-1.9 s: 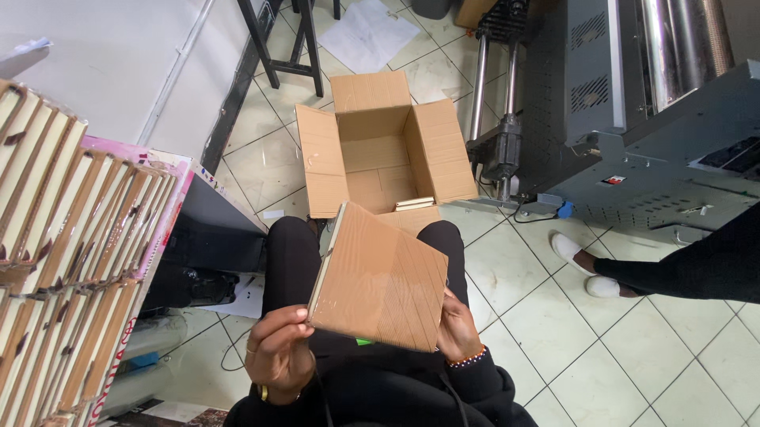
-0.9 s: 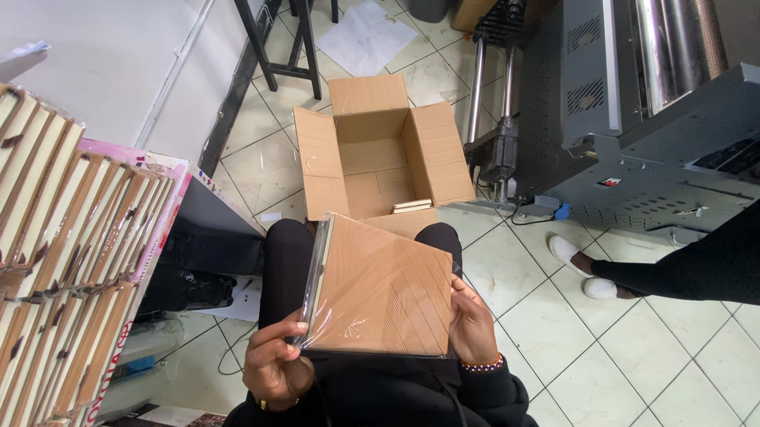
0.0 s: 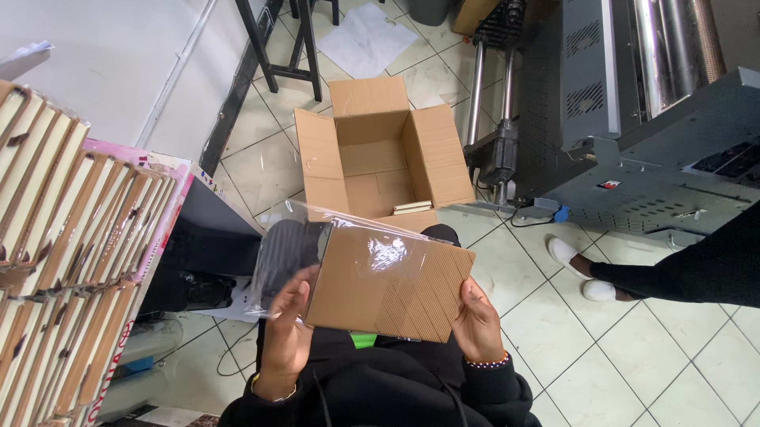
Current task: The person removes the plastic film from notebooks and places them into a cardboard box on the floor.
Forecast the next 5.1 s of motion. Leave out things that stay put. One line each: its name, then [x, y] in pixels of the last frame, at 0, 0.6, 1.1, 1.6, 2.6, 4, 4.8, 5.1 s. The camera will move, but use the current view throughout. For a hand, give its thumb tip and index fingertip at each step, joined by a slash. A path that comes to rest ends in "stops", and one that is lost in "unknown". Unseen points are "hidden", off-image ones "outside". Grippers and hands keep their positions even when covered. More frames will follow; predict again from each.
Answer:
tan notebook: [389, 285] [407, 280] [441, 265] [512, 239] [477, 230] [393, 209] [380, 282] [377, 282]
clear plastic sleeve: [338, 270] [303, 259] [267, 237] [298, 235] [307, 186] [264, 166] stops
left hand: [305, 287]/[319, 267] [284, 284]/[294, 251] [276, 280]/[294, 257] [295, 287]/[308, 268] [304, 191]/[298, 186] [357, 217]/[355, 214] [361, 275]/[361, 250] [334, 272]/[348, 256]
right hand: [466, 286]/[450, 269] [480, 278]/[465, 268] [509, 274]/[490, 265] [539, 274]/[525, 258] [512, 250]/[497, 239] [483, 228]/[447, 218] [405, 303]/[386, 274] [404, 303]/[387, 273]

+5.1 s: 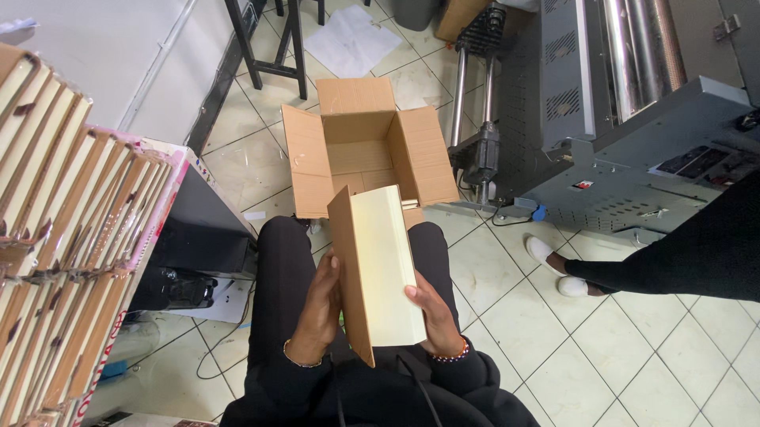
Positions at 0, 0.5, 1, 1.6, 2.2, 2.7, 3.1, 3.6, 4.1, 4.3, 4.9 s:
tan notebook: [378, 270] [368, 260] [379, 253] [375, 238] [369, 205] [389, 176] [395, 189] [392, 209] [390, 207] [389, 211] [389, 215]
left hand: [335, 260]/[347, 246] [331, 252]/[359, 241] [360, 262]/[343, 238] [354, 255]/[354, 247] [362, 222]/[355, 218] [378, 179]/[377, 184] [359, 181]/[351, 183] [380, 219]/[379, 203] [383, 225]/[381, 210] [387, 229]/[382, 213] [386, 235]/[378, 217]
right hand: [407, 288]/[387, 262] [413, 275]/[383, 262] [405, 276]/[393, 253] [405, 265]/[404, 254] [368, 235]/[360, 214] [397, 183]/[383, 176] [397, 190]/[389, 190] [397, 213]/[389, 212] [387, 202]/[386, 206] [381, 201]/[384, 202] [383, 201]/[388, 212]

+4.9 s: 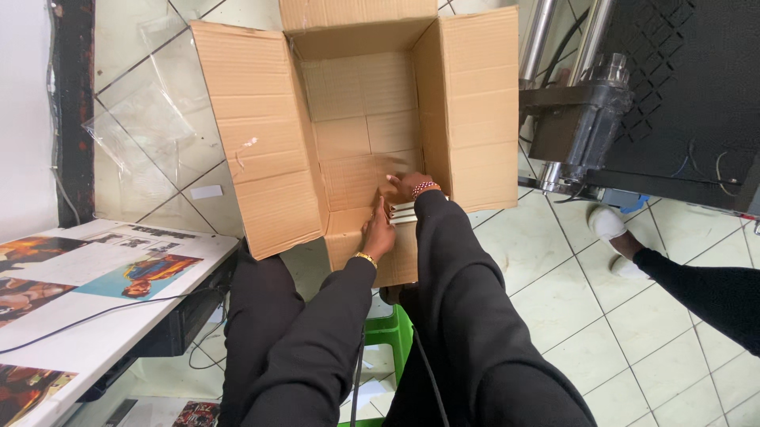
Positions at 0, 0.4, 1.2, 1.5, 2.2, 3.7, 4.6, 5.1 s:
tan notebook: [397, 193] [405, 191] [430, 226] stops
left hand: [392, 227]/[381, 196] [381, 219]/[369, 193] outside/[262, 375] outside outside outside outside outside
right hand: [388, 174]/[397, 182] [405, 178]/[408, 171] [424, 369]/[417, 347] outside outside unknown

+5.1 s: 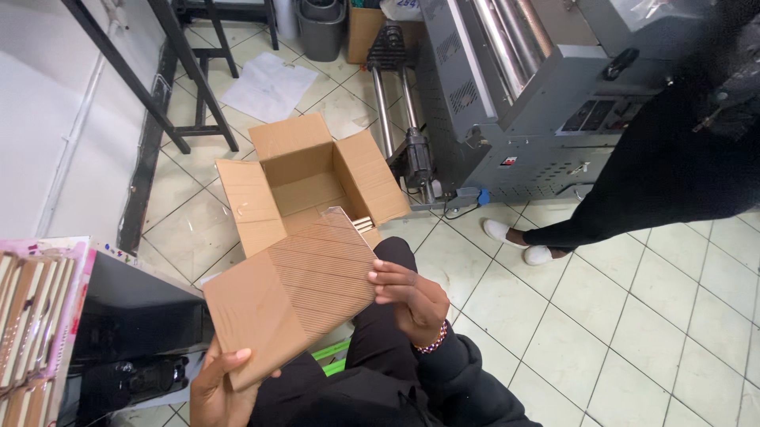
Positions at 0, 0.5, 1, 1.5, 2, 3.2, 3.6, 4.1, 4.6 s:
tan notebook: [294, 294] [281, 297] [288, 303] [304, 303] [299, 317] [311, 328] [311, 333] [281, 326] [283, 328]
clear plastic sleeve: [294, 294] [281, 297] [290, 301] [307, 301] [302, 315] [311, 328] [317, 329] [284, 324] [283, 328]
left hand: [245, 354]/[247, 311] [231, 363]/[228, 324] [249, 359]/[243, 316] [267, 368]/[252, 319] [256, 346]/[252, 322] [269, 352]/[272, 328] [256, 350]/[255, 326] [232, 350]/[227, 331] [245, 354]/[243, 337]
right hand: [387, 287]/[379, 295] [355, 318]/[352, 285] [365, 283]/[364, 290] [405, 264]/[401, 267] [351, 307]/[373, 278] [365, 282]/[372, 283] [401, 265]/[404, 277] [432, 276]/[427, 285] [343, 302]/[344, 266]

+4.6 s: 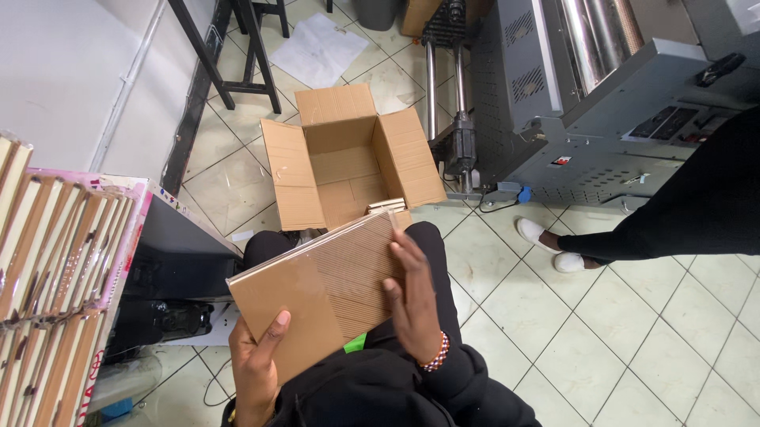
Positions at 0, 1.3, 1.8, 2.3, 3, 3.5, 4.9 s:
tan notebook: [318, 294] [344, 274] [338, 284] [328, 292] [327, 301] [328, 301] [377, 275]
clear plastic sleeve: [318, 294] [345, 273] [337, 285] [326, 292] [326, 300] [324, 301] [263, 268]
left hand: [284, 314]/[281, 297] [264, 346]/[249, 348] [234, 355]/[223, 359] [212, 362]/[201, 374] [210, 371]/[202, 382] [203, 378]/[194, 381] [226, 307]/[244, 287]
right hand: [388, 280]/[392, 244] [416, 280]/[404, 258] [423, 294]/[417, 299] [413, 301]/[415, 308] [415, 310]/[407, 305] [416, 311]/[410, 307] [438, 303]/[440, 255]

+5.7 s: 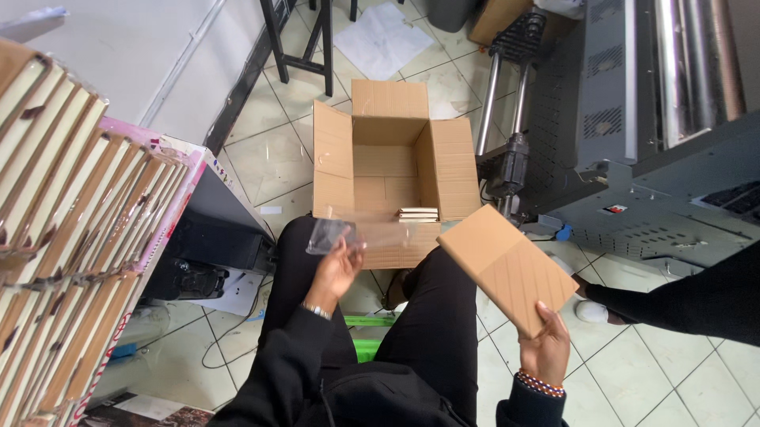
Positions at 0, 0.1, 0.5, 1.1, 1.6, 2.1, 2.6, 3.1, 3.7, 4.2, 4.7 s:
tan notebook: [507, 268] [495, 264] [459, 233] [432, 207] [444, 193] [416, 173] [411, 210] [409, 214] [414, 201] stops
clear plastic sleeve: [360, 236] [348, 215] [300, 161] [267, 157] stops
left hand: [348, 243]/[350, 228] [338, 220]/[333, 206] [303, 177]/[293, 170] [294, 184]/[295, 188] [372, 189]/[366, 177] [396, 225]/[396, 220] [384, 238]/[386, 238] [384, 236]/[387, 235] [400, 183]/[401, 175] [340, 191]/[348, 169] [224, 300]/[236, 270]
right hand: [541, 306]/[546, 310] [525, 298]/[535, 300] [492, 263]/[498, 256] [462, 232]/[466, 226] [457, 213]/[473, 205] [430, 187]/[424, 176] [423, 214]/[415, 210] [425, 216]/[419, 208] [438, 161]/[442, 143] [438, 245]/[435, 231] [337, 261]/[327, 246]

